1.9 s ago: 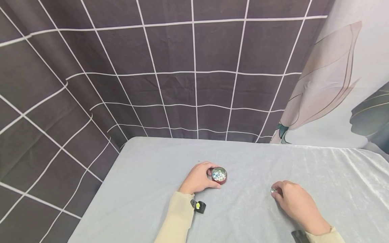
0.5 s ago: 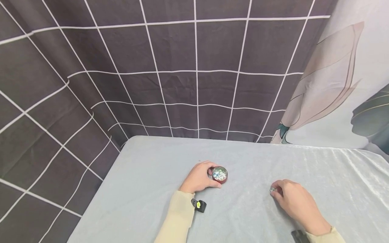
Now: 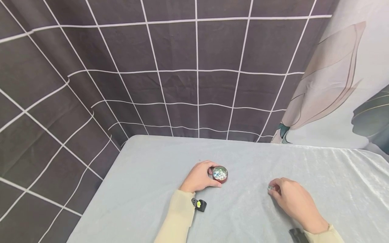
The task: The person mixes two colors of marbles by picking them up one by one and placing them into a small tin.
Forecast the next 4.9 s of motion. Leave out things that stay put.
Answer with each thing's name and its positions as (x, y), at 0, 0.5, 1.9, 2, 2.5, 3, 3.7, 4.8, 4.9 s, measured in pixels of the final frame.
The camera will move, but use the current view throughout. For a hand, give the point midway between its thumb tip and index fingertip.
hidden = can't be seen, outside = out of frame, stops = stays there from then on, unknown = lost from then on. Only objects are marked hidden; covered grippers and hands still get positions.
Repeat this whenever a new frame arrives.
clear glass marble: (270, 188) (267, 186) (258, 183) (257, 183) (255, 182) (252, 181) (246, 181) (236, 178) (236, 178)
right hand: (274, 192) (270, 190) (260, 185) (260, 185) (258, 185) (255, 184) (249, 182) (239, 180) (238, 180)

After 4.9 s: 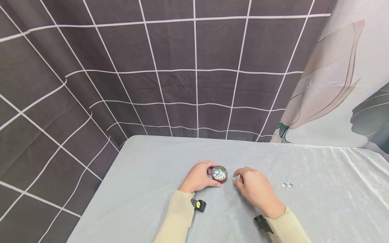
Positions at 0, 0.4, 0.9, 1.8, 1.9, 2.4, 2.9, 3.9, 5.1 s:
clear glass marble: (235, 178) (231, 177) (227, 176) (221, 174) (220, 174) (218, 173) (218, 174) hidden hidden
right hand: (238, 180) (234, 178) (229, 178) (223, 175) (222, 175) (220, 176) (219, 176) (224, 175) (241, 176)

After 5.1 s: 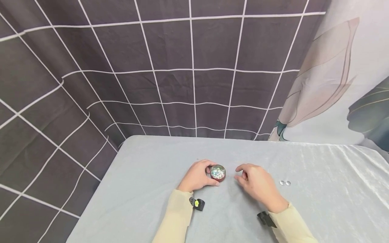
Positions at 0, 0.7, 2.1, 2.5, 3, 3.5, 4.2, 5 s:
right hand: (239, 175) (253, 178) (275, 184) (281, 186) (285, 185) stops

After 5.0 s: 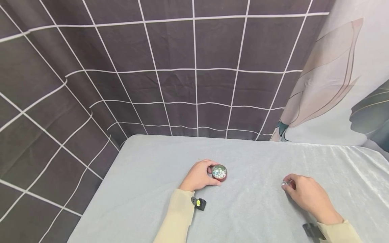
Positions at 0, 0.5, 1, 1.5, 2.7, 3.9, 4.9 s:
clear glass marble: (284, 184) (284, 184) (283, 184) (280, 183) (263, 179) (247, 176) (231, 174)
right hand: (288, 186) (288, 186) (287, 185) (283, 185) (265, 181) (249, 177) (233, 176)

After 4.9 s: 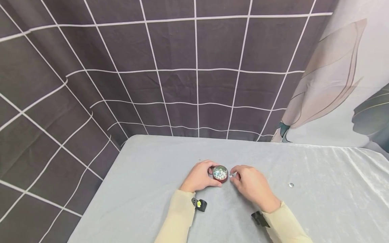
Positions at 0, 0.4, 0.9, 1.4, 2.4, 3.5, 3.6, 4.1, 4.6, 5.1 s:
clear glass marble: (232, 175) (228, 174) (225, 174) (224, 174) hidden hidden hidden hidden hidden hidden
right hand: (234, 177) (230, 176) (227, 176) (228, 176) (233, 177) (261, 177) (266, 176) (280, 179) (290, 183) (295, 186)

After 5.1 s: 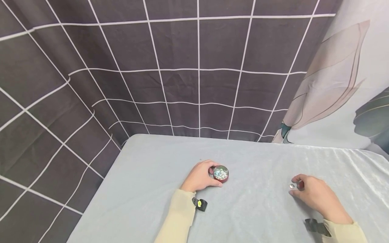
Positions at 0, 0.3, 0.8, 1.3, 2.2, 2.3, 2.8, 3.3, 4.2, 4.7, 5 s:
clear glass marble: (292, 186) (292, 186) (292, 186) (292, 186) (289, 184) (288, 184) (284, 184) (280, 183) (266, 180) (258, 178) (253, 177)
right hand: (296, 187) (296, 188) (295, 189) (297, 189) (293, 187) (293, 187) (287, 186) (283, 185) (268, 182) (259, 180) (255, 179)

